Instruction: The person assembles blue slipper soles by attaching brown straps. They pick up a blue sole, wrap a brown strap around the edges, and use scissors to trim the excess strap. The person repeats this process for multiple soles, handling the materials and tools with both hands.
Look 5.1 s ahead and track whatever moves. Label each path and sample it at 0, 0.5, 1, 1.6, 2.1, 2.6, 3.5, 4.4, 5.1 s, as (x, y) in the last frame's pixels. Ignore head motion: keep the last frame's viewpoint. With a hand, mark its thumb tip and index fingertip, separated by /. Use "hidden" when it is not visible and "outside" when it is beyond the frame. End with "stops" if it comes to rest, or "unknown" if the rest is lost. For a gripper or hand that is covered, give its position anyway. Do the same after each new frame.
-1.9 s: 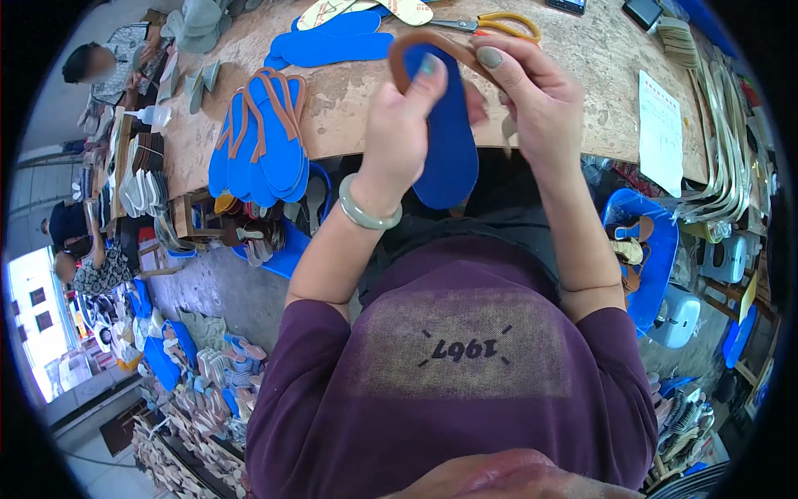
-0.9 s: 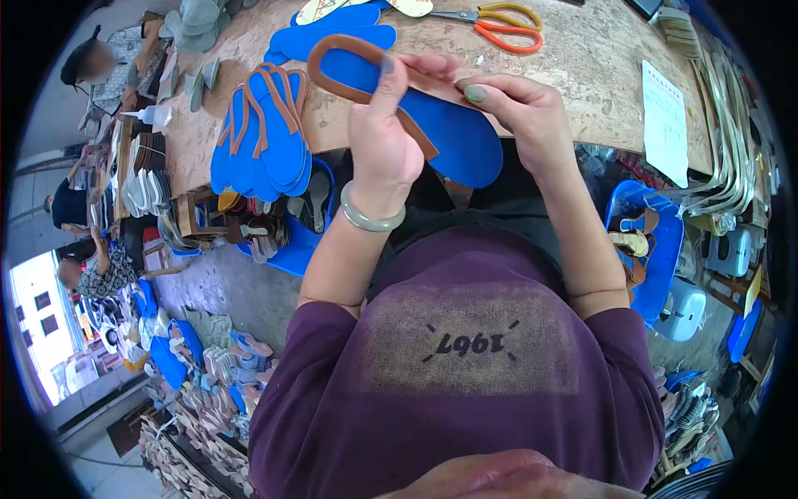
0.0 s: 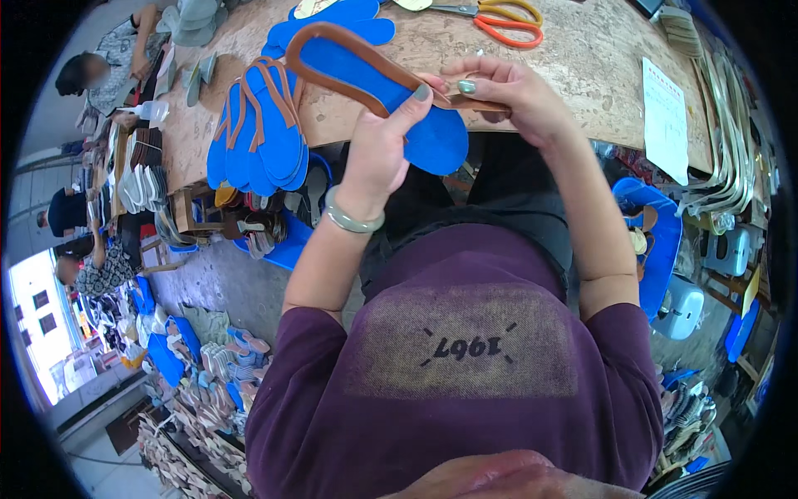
blue slipper sole: (384, 97) (388, 89) (423, 187) (395, 138) (389, 107) (425, 112) (417, 105) (282, 112) (282, 112)
short brown edging strap: (297, 41) (319, 23) (436, 265) (324, 108) (304, 40) (394, 37) (439, 58) (311, 55) (311, 55)
orange and yellow scissors: (489, 16) (478, 17) (536, 175) (517, 217) (529, 54) (536, 60) stops
left hand: (428, 94)/(438, 83) (422, 90)/(426, 81) (430, 126)/(413, 119) (456, 166)/(453, 148) (413, 102)/(443, 98) (348, 43)/(435, 49) (422, 127)/(385, 66) (657, 396)/(708, 376) (679, 250)/(757, 246)
right hand: (459, 87)/(446, 82) (490, 23)/(499, 17) (541, 217)/(513, 145) (509, 264)/(501, 197) (520, 82)/(519, 70) (464, 123)/(450, 121) (490, 68)/(460, 53) (658, 100)/(652, 91) (715, 79)/(715, 80)

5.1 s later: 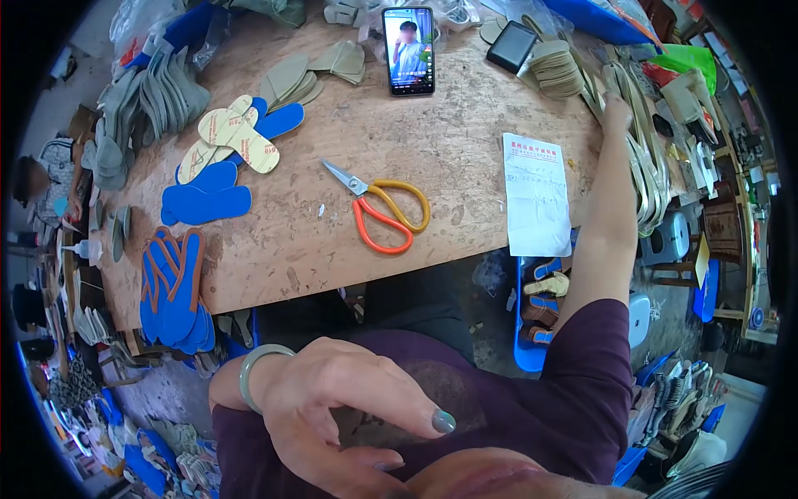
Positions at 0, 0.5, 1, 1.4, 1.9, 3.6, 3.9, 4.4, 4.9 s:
long brown and beige strip: (623, 125) (639, 101) (639, 161) (561, 386) (438, 316) (344, 352) (341, 367) (350, 380) (293, 380)
left hand: (412, 454)/outside (420, 478)/(440, 494) (422, 498)/(444, 488) (369, 415)/(375, 367) (309, 342)/(315, 320) (327, 367)/(345, 341) (216, 349)/(212, 343) (169, 409)/(173, 411) (204, 323)/(231, 282)
right hand: (599, 92)/(599, 92) (661, 95)/(657, 93) unknown

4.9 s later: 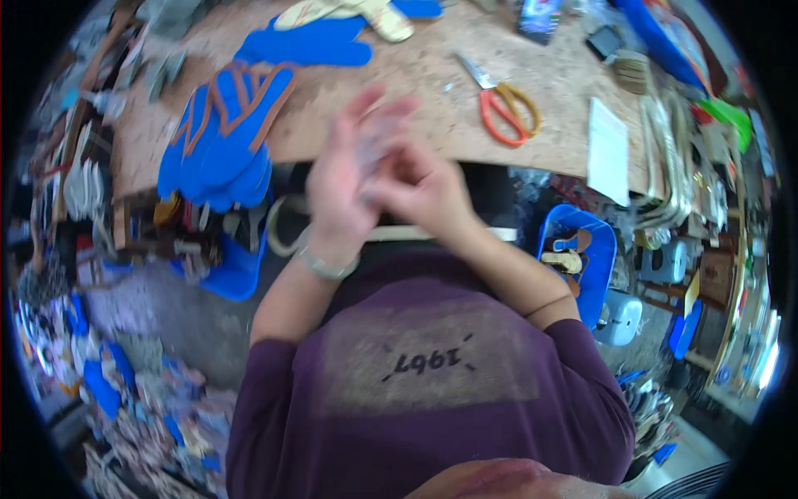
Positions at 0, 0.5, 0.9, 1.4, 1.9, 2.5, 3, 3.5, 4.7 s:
long brown and beige strip: (393, 232) (382, 222) (381, 217) (372, 219) (303, 218) (317, 232) (311, 231) (407, 225) (302, 222)
clear plastic backing film: (374, 147) (408, 145) (406, 130) (347, 163) (451, 197) (676, 266) (529, 267) hidden hidden
left hand: (327, 117)/(379, 90) (336, 108)/(378, 89) (380, 152)/(397, 148) (313, 164)/(319, 160) (129, 247)/(130, 239) (136, 260)/(138, 268) (123, 262)/(127, 255) (313, 225)/(302, 228) (162, 353)/(160, 361)
right hand: (368, 187)/(375, 159) (403, 146)/(397, 147) (414, 138)/(407, 144) (388, 165)/(380, 173) (589, 184)/(589, 184) (672, 265)/(672, 266) (505, 304)/(507, 306) (337, 246)/(319, 206) (345, 262)/(329, 257)

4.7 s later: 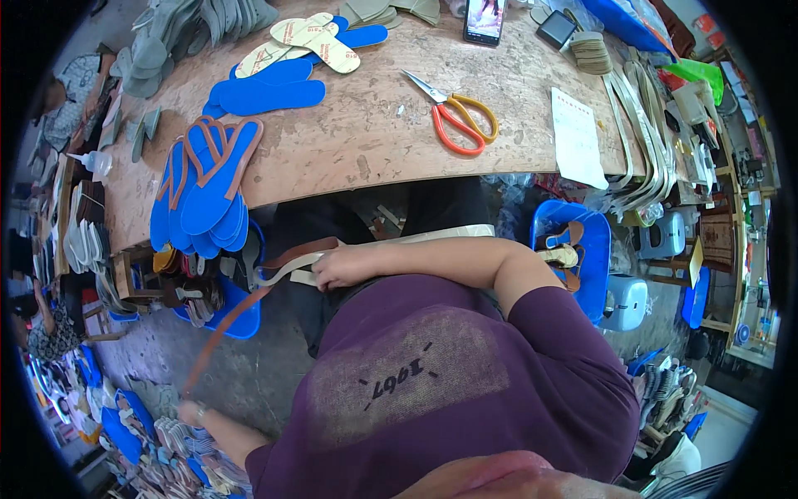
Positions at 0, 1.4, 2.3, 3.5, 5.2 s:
long brown and beige strip: (293, 259) (435, 244) (408, 213) (373, 240) (429, 236)
left hand: (177, 396)/(176, 404) (319, 256)/(330, 240) (382, 184)/(408, 179) (145, 216)/(167, 192) (400, 236)/(394, 240)
right hand: (334, 293)/(319, 289) (659, 125)/(658, 105) (438, 215)/(428, 190) (456, 261)/(449, 226) (527, 229)/(533, 242)

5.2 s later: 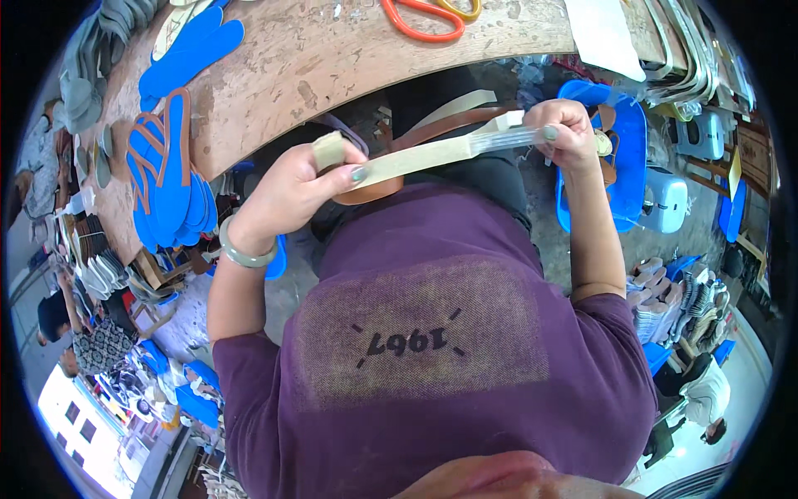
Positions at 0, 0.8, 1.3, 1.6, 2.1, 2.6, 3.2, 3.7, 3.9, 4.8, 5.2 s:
long brown and beige strip: (405, 160) (385, 154) (396, 145) (411, 132) (447, 145) (369, 187) (375, 139) (364, 186) (318, 183) (232, 179) (317, 209)
clear plastic backing film: (505, 138) (552, 123) hidden hidden hidden hidden hidden hidden hidden hidden hidden
left hand: (364, 171)/(362, 174) (298, 182)/(299, 181) (312, 172)/(312, 167) (355, 156)/(360, 133) (435, 152)/(426, 157) (249, 228)/(246, 222) (343, 190)/(323, 182) (265, 275)/(260, 256) (206, 259)/(218, 250) (71, 322)/(61, 301) (60, 285)/(51, 257)
right hand: (542, 131)/(552, 145) (611, 115)/(613, 127) (501, 118)/(503, 110) (454, 134)/(455, 129) (482, 127)/(485, 121) (590, 90)/(592, 88) (420, 151)/(443, 118) (579, 93)/(570, 115) (642, 103)/(632, 120) (645, 57)/(639, 36) (534, 129)/(528, 122)

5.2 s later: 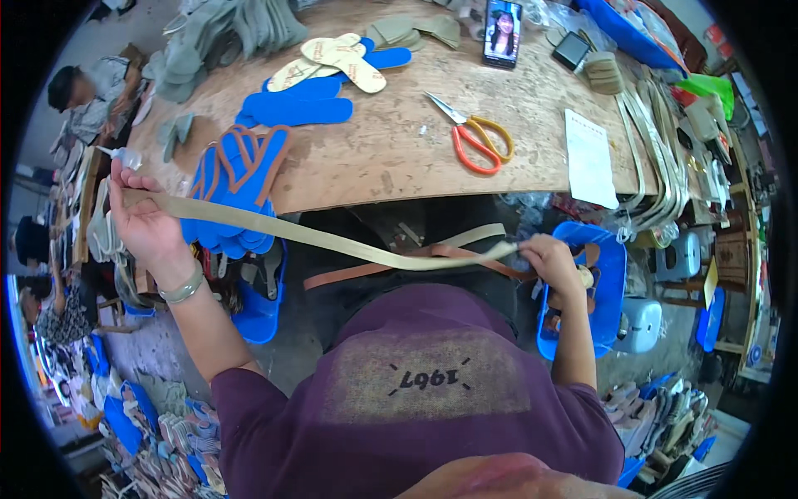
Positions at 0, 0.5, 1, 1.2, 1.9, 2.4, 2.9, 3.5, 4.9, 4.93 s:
long brown and beige strip: (387, 258) (540, 197) (537, 275) (607, 343) (504, 231) (532, 248) (456, 208) (481, 225) (487, 235) (486, 234)
left hand: (110, 189)/(118, 160) (414, 249)/(422, 196) (341, 287)/(345, 278) (362, 277)/(365, 262) (368, 244)/(380, 213) (386, 260)/(386, 266) (431, 114)/(456, 103) (484, 174)/(500, 141) (467, 168)/(480, 164) (465, 167)/(478, 164)
right hand: (531, 249)/(527, 244) (674, 154)/(664, 133) unknown

